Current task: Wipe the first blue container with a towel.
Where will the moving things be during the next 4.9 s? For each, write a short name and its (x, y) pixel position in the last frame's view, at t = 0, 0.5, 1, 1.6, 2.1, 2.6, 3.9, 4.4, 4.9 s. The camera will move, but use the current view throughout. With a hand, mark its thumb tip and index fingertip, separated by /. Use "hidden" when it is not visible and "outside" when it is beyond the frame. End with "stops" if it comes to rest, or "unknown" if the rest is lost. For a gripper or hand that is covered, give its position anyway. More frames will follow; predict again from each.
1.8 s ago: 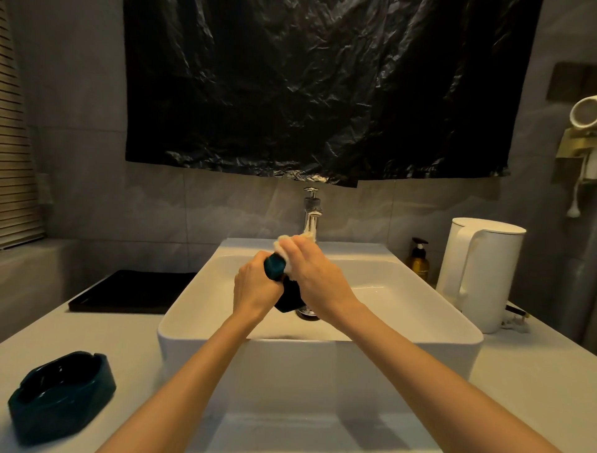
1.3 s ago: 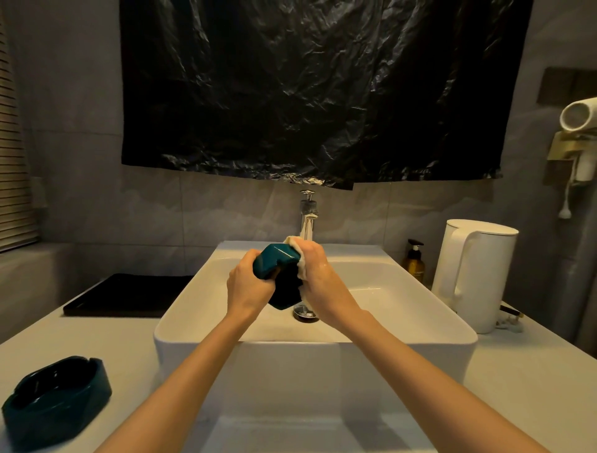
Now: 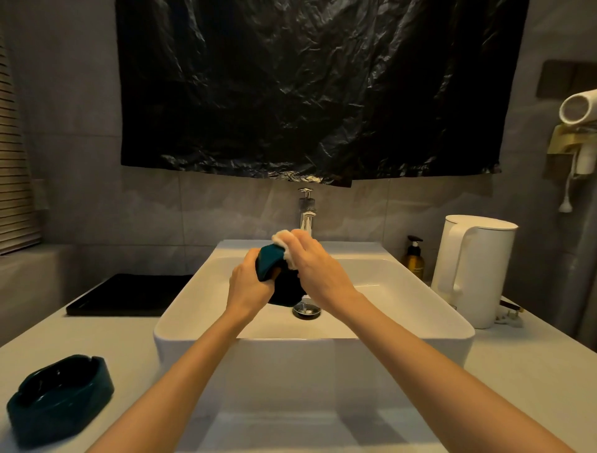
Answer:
teal faceted ceramic ashtray: (280, 275) (278, 268) (281, 258) (306, 254) (284, 252) (282, 264) (283, 272) (285, 277) (289, 274)
small cream patterned towel: (285, 248) (290, 243) (298, 294) (327, 243) (311, 277) (302, 275) (304, 258) (305, 247) (331, 267)
left hand: (275, 273)/(270, 251) (274, 269)/(269, 247) (282, 259)/(270, 241) (298, 248)/(306, 253) (279, 237)/(281, 238) (284, 247)/(295, 251) (276, 252)/(290, 250) (283, 255)/(296, 255) (276, 253)/(291, 250)
right hand: (290, 263)/(280, 236) (290, 250)/(283, 229) (303, 262)/(304, 248) (323, 253)/(328, 238) (301, 266)/(303, 236) (281, 282)/(292, 242) (308, 253)/(293, 233) (307, 259)/(290, 237) (317, 249)/(318, 237)

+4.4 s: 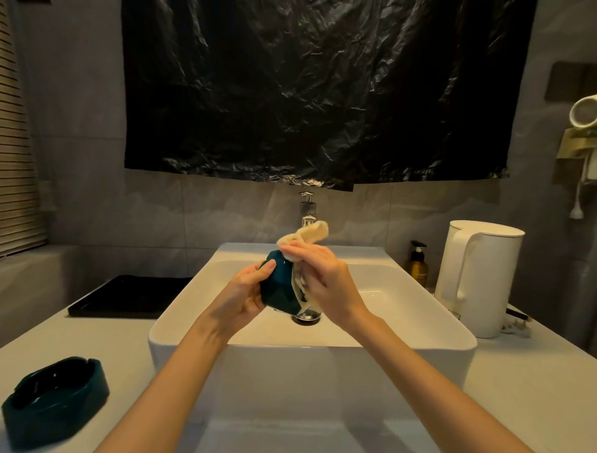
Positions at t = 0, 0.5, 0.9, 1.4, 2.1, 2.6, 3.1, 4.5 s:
teal faceted ceramic ashtray: (281, 282) (285, 279) (284, 276) (282, 275) (273, 267) (258, 266) (263, 274) (277, 278)
small cream patterned towel: (302, 252) (329, 273) (325, 279) (325, 291) (313, 300) (284, 291) (278, 272) (313, 286)
left hand: (279, 260)/(293, 261) (272, 257)/(288, 255) (266, 256)/(282, 252) (263, 255)/(277, 249) (247, 251)/(261, 245) (245, 252)/(260, 249) (256, 254)/(272, 253) (264, 257)/(279, 255)
right hand: (304, 264)/(287, 242) (315, 254)/(316, 242) (311, 241)/(305, 236) (313, 252)/(306, 246) (306, 260)/(301, 254) (268, 276)/(268, 264) (269, 269)/(265, 252) (297, 267)/(291, 256)

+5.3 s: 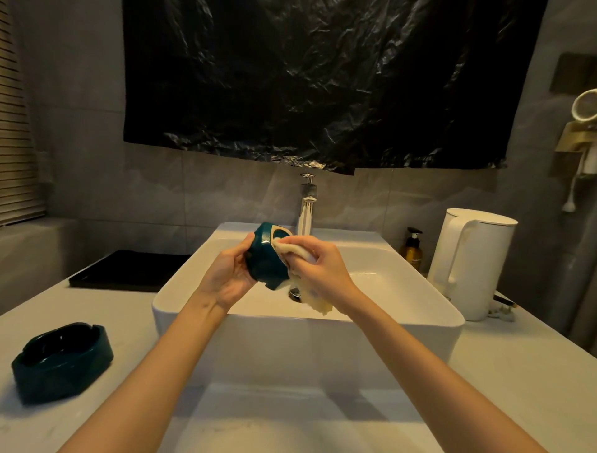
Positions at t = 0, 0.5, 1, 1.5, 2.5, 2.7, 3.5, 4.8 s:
teal faceted ceramic ashtray: (268, 256) (273, 256) (310, 248) (425, 284) (225, 322) (111, 329) outside outside
small cream patterned towel: (303, 276) (311, 279) (370, 284) (527, 381) hidden hidden hidden hidden
left hand: (256, 234)/(272, 234) (259, 236)/(276, 235) (311, 229)/(320, 228) (438, 291)/(439, 283) (204, 375)/(216, 365) (81, 396)/(101, 367) outside (45, 383)/(39, 337)
right hand: (285, 251)/(277, 239) (291, 252)/(284, 243) (359, 239)/(352, 229) (518, 374)/(505, 370) (262, 353)/(254, 334) (148, 362)/(139, 343) outside (70, 386)/(72, 366)

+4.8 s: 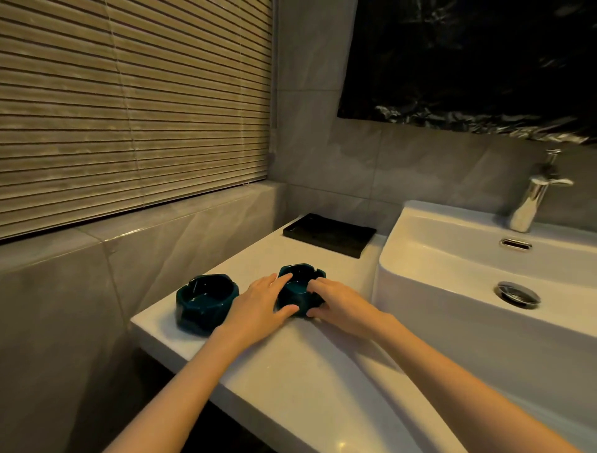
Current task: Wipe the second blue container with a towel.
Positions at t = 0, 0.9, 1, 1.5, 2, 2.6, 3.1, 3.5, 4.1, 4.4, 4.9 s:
teal faceted ceramic ashtray: (301, 288) (400, 206) (427, 209) (526, 251) (577, 246) (569, 247) outside outside outside (580, 268) (559, 266)
small cream patterned towel: hidden hidden hidden hidden hidden hidden hidden outside outside outside (588, 263)
left hand: (297, 302)/(291, 267) (390, 199)/(386, 186) (415, 202)/(414, 186) (522, 257)/(533, 212) (543, 281)/outside (568, 268)/(586, 207) outside/(594, 222) outside outside (586, 266)/(577, 228) (568, 256)/(550, 225)
right hand: (308, 310)/(307, 296) (413, 235)/(411, 215) (443, 238)/(438, 215) (552, 270)/(534, 256) outside outside outside outside outside outside/(593, 243) (561, 257)/(547, 245)

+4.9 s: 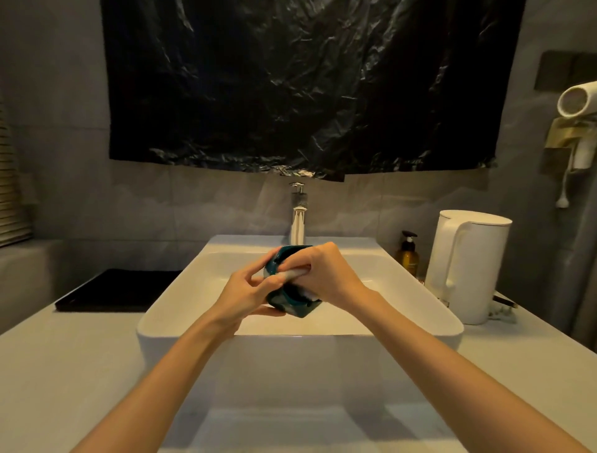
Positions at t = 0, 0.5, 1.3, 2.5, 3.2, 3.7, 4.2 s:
teal faceted ceramic ashtray: (292, 281) (286, 279) stops
small cream patterned towel: (296, 277) (293, 281) (285, 281) (291, 296) (273, 266) (286, 277) (280, 268)
left hand: (289, 273)/(282, 248) (277, 275)/(272, 250) (279, 269)/(273, 248) (278, 275)/(272, 251) (275, 270)/(267, 250) (275, 274)/(269, 252) (278, 275)/(272, 252)
right hand: (289, 274)/(279, 267) (293, 284)/(283, 274) (285, 284)/(274, 276) (272, 284)/(273, 280) (277, 286)/(267, 271) (297, 287)/(285, 277) (290, 290)/(266, 272)

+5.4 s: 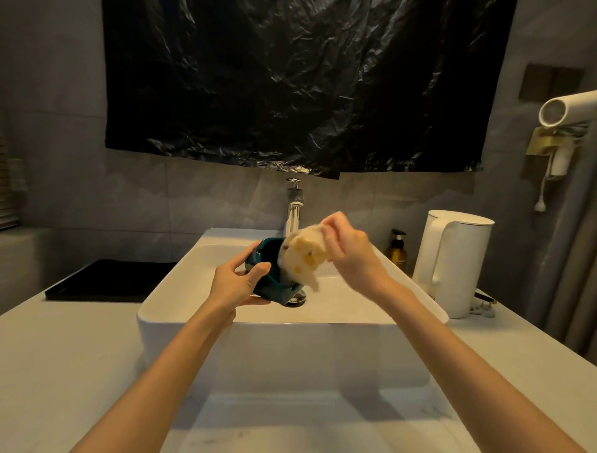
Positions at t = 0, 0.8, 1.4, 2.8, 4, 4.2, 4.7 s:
teal faceted ceramic ashtray: (273, 270) (274, 264) (275, 267) (275, 257) (276, 267) (276, 257) (272, 264)
small cream patterned towel: (304, 255) (304, 298) (303, 302) (279, 303) (302, 290) (282, 303) (273, 306)
left hand: (269, 263)/(260, 244) (269, 264)/(258, 239) (271, 267)/(263, 239) (268, 258)/(253, 228) (268, 259)/(257, 238) (274, 255)/(259, 233) (259, 260)/(249, 238)
right hand: (324, 224)/(320, 232) (298, 294)/(284, 277) (294, 297)/(283, 284) (274, 297)/(276, 288) (302, 294)/(286, 279) (284, 293)/(285, 284) (272, 296)/(272, 288)

